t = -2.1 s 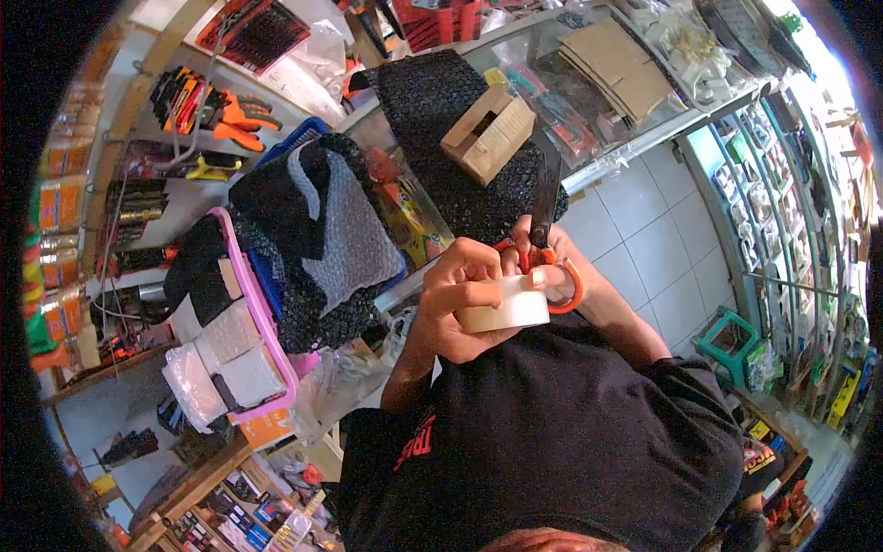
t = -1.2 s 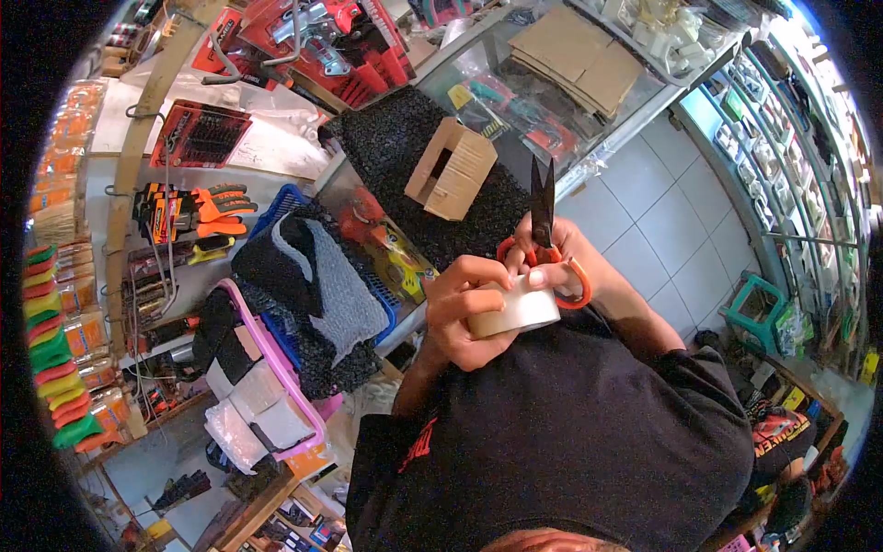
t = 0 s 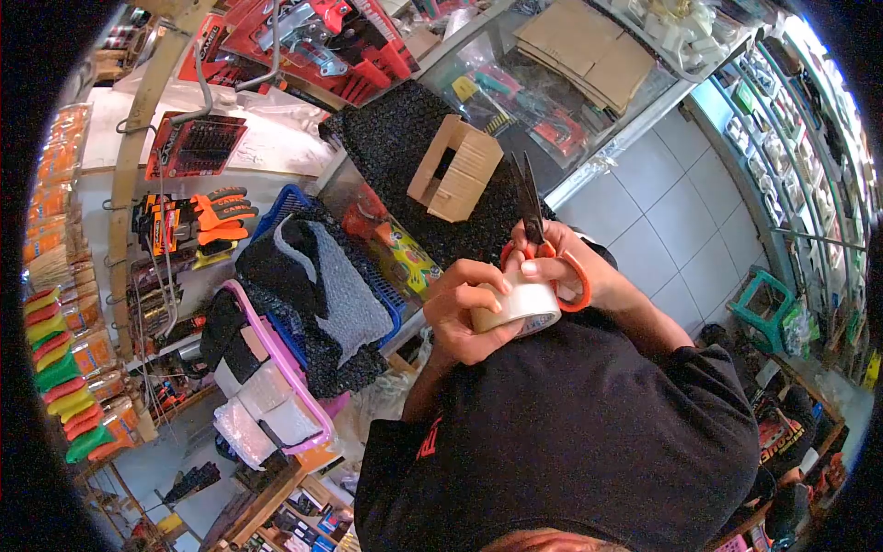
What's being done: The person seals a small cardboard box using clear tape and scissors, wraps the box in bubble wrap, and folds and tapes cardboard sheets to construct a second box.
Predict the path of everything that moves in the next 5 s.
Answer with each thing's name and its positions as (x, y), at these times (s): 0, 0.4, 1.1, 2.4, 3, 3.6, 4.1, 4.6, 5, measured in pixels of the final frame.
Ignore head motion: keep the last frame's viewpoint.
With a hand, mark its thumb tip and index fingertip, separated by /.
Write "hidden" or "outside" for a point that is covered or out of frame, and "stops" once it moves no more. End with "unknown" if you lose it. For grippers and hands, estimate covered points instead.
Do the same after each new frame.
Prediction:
roll of clear tape: (520, 305) (533, 299) (536, 293) (531, 300) (534, 310) (535, 313) (533, 315) (531, 320) (531, 326)
orange-handled scissors: (537, 236) (548, 231) (546, 227) (539, 232) (548, 246) (548, 249) (547, 251) (547, 255) (545, 262)
left hand: (521, 320)/(495, 305) (528, 311)/(500, 303) (534, 311)/(509, 299) (527, 305)/(501, 298) (528, 313)/(507, 303) (526, 314)/(509, 303) (523, 320)/(502, 312) (524, 325)/(503, 314) (521, 334)/(499, 326)
right hand: (520, 270)/(520, 251) (531, 261)/(533, 243) (533, 256)/(533, 242) (524, 253)/(519, 245) (531, 264)/(530, 260) (530, 270)/(530, 265) (529, 276)/(527, 266) (528, 282)/(530, 273) (526, 284)/(527, 276)

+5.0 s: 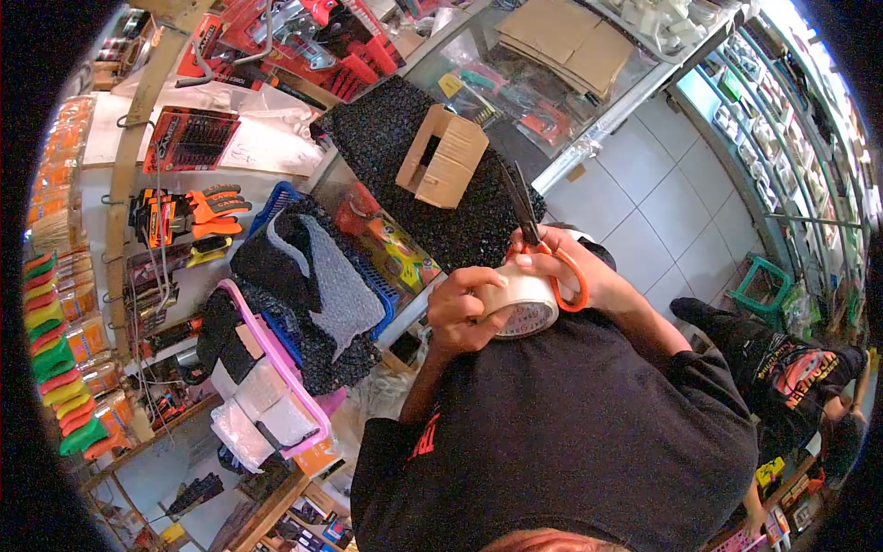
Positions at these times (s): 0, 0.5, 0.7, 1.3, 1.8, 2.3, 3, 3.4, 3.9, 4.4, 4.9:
roll of clear tape: (521, 302) (515, 318) (513, 320) (512, 320) (512, 317) (517, 314) (520, 314) (522, 320) (523, 321) (529, 325) (521, 333)
orange-handled scissors: (533, 237) (524, 253) (521, 254) (524, 254) (521, 251) (528, 250) (531, 252) (531, 255) (536, 258) (552, 282) (542, 292)
left hand: (513, 312)/(489, 303) (509, 325)/(486, 312) (508, 328)/(484, 316) (506, 326)/(477, 321) (507, 328)/(478, 315) (509, 321)/(479, 319) (513, 324)/(483, 323) (517, 327)/(490, 317) (516, 328)/(487, 320) (487, 326)/(484, 321) (479, 339)/(470, 339)
right hand: (514, 260)/(515, 253) (509, 279)/(511, 272) (505, 281)/(508, 274) (507, 279)/(506, 269) (505, 279)/(504, 269) (512, 276)/(510, 266) (516, 276)/(513, 269) (517, 280)/(514, 275) (520, 284)/(517, 275) (530, 321)/(532, 292) (523, 332)/(525, 303)

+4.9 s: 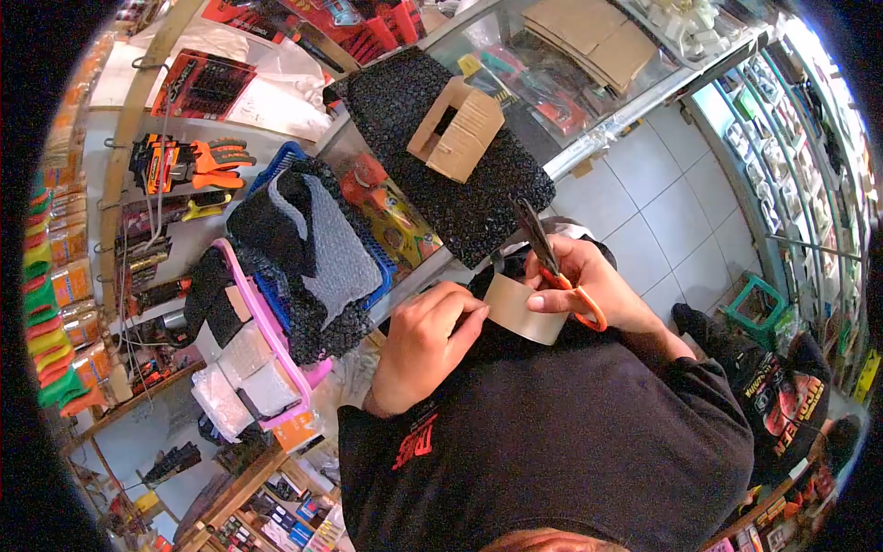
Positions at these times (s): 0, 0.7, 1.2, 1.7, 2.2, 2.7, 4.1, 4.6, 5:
roll of clear tape: (526, 309) (523, 299) (527, 298) (533, 297) (538, 294) (539, 296) (524, 285) (510, 287) (513, 287)
orange-handled scissors: (550, 268) (544, 258) (548, 258) (553, 257) (559, 255) (555, 254) (533, 238) (510, 241) (512, 242)
left hand: (481, 311)/(472, 311) (481, 293)/(472, 281) (490, 291)/(472, 293) (492, 294)/(480, 286) (491, 278)/(484, 275) (502, 287)/(487, 291) (490, 270)/(486, 264) (472, 274)/(462, 274) (474, 269)/(463, 266)
right hand: (528, 307)/(532, 278) (522, 299)/(525, 270) (524, 299)/(531, 270) (532, 298)/(535, 270) (539, 294)/(543, 269) (536, 295)/(538, 270) (512, 277)/(523, 257) (495, 285)/(500, 261) (499, 284)/(503, 263)

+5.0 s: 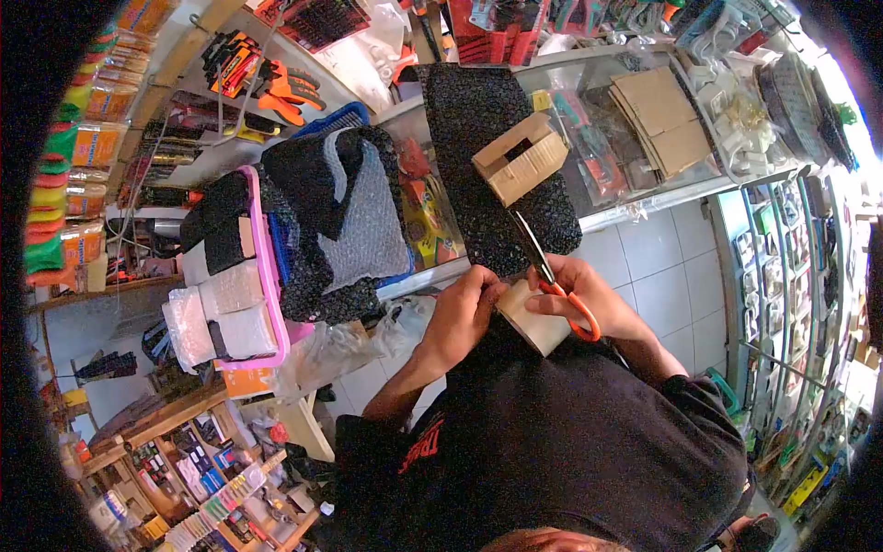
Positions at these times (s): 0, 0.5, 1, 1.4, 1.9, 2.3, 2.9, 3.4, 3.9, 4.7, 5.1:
roll of clear tape: (533, 316) (527, 320) (530, 323) (529, 327) (527, 332) (522, 336) (499, 308) (471, 252) (432, 195) (451, 218) (446, 213)
orange-handled scissors: (548, 279) (539, 280) (539, 282) (539, 288) (539, 292) (538, 301) (547, 317) (508, 272) (524, 208) (496, 175) (489, 165)
left hand: (502, 289)/(492, 283) (497, 294)/(494, 284) (507, 304)/(501, 296) (500, 301)/(489, 298) (499, 295)/(488, 293) (486, 291)/(485, 300) (461, 244)/(461, 255) (451, 206)/(445, 201) (436, 189)/(427, 186) (436, 191)/(427, 187) (435, 183)/(425, 178)
right hand: (525, 310)/(533, 293) (520, 315)/(531, 297) (521, 318)/(531, 300) (519, 321)/(530, 304) (519, 324)/(529, 308) (515, 335)/(527, 318) (517, 334)/(528, 315) (487, 282)/(491, 259) (527, 235)/(536, 192) (503, 224)/(491, 154) (501, 192)/(485, 140)

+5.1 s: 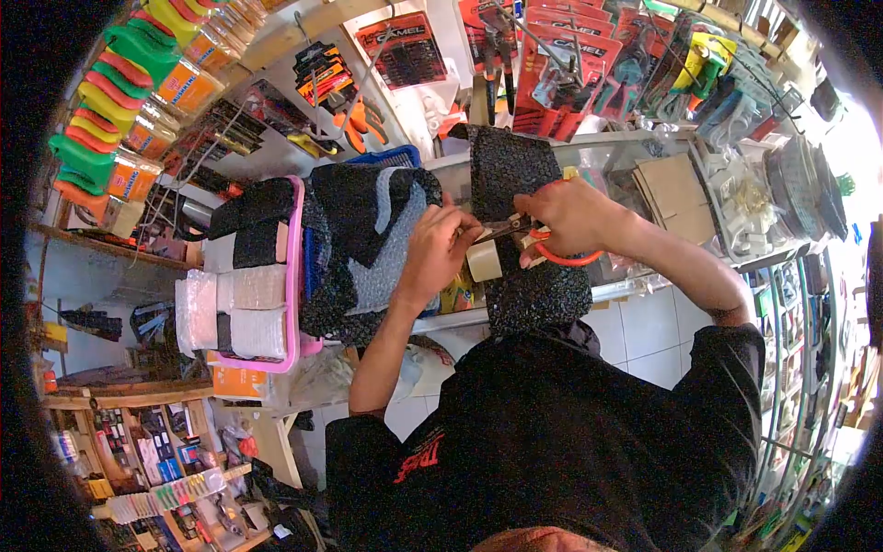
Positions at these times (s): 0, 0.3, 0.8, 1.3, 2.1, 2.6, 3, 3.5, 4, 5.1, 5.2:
orange-handled scissors: (527, 225) (522, 216) (515, 207) (513, 206) (525, 220) (529, 225) (532, 226) (526, 232) (521, 218) (612, 237) (612, 239)
strip of clear tape: hidden hidden hidden hidden hidden hidden hidden hidden (471, 212) (493, 303) (503, 303)
left hand: (479, 232)/(471, 227) (480, 222)/(472, 216) (474, 218)/(467, 213) (475, 220)/(470, 215) (486, 224)/(478, 220) (487, 228)/(480, 226) (480, 229)/(472, 227) (488, 239)/(484, 231) (466, 213)/(464, 215) (483, 309)/(499, 225) (500, 310)/(496, 224)
right hand: (533, 250)/(527, 203) (530, 239)/(516, 193) (528, 235)/(521, 196) (522, 232)/(518, 191) (533, 252)/(542, 211) (537, 249)/(525, 210) (542, 257)/(531, 207) (532, 259)/(518, 214) (533, 237)/(531, 205) (622, 242)/(622, 221) (622, 246)/(622, 225)

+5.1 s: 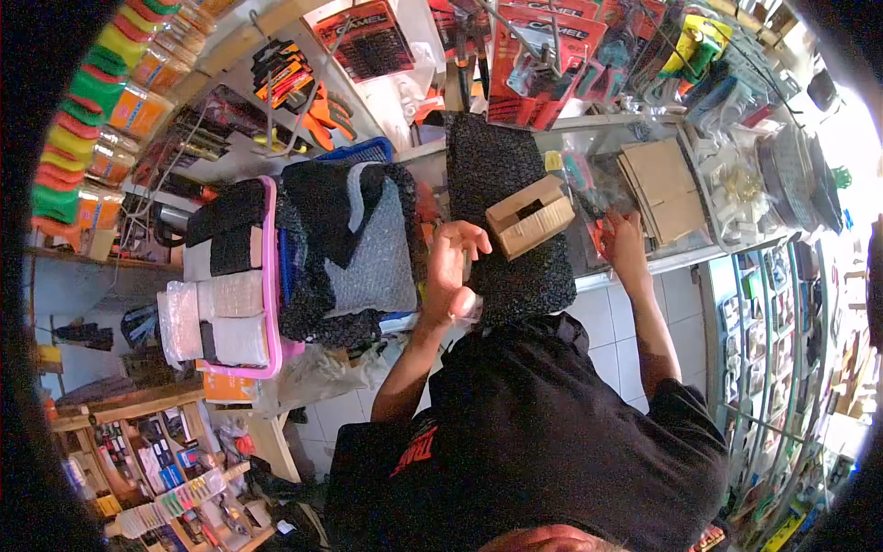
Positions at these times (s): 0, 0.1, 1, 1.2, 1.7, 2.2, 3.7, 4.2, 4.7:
strip of clear tape: (468, 308) (479, 307) (523, 314) (538, 318) (549, 304) (577, 275) (566, 181) stops
left hand: (456, 317)/(474, 223) (475, 317)/(471, 222) (534, 324)/(510, 221) (544, 325)/(527, 225) (551, 309)/(538, 219) (573, 271)/(554, 193) (569, 242)/(553, 192) stops
right hand: (607, 232)/(606, 209) (607, 235)/(607, 213) (576, 254)/(577, 235) (547, 297)/(538, 274) (556, 292)/(551, 264) (584, 267)/(594, 251) (593, 188)/(585, 188) (578, 192)/(581, 186) (564, 191)/(572, 186)

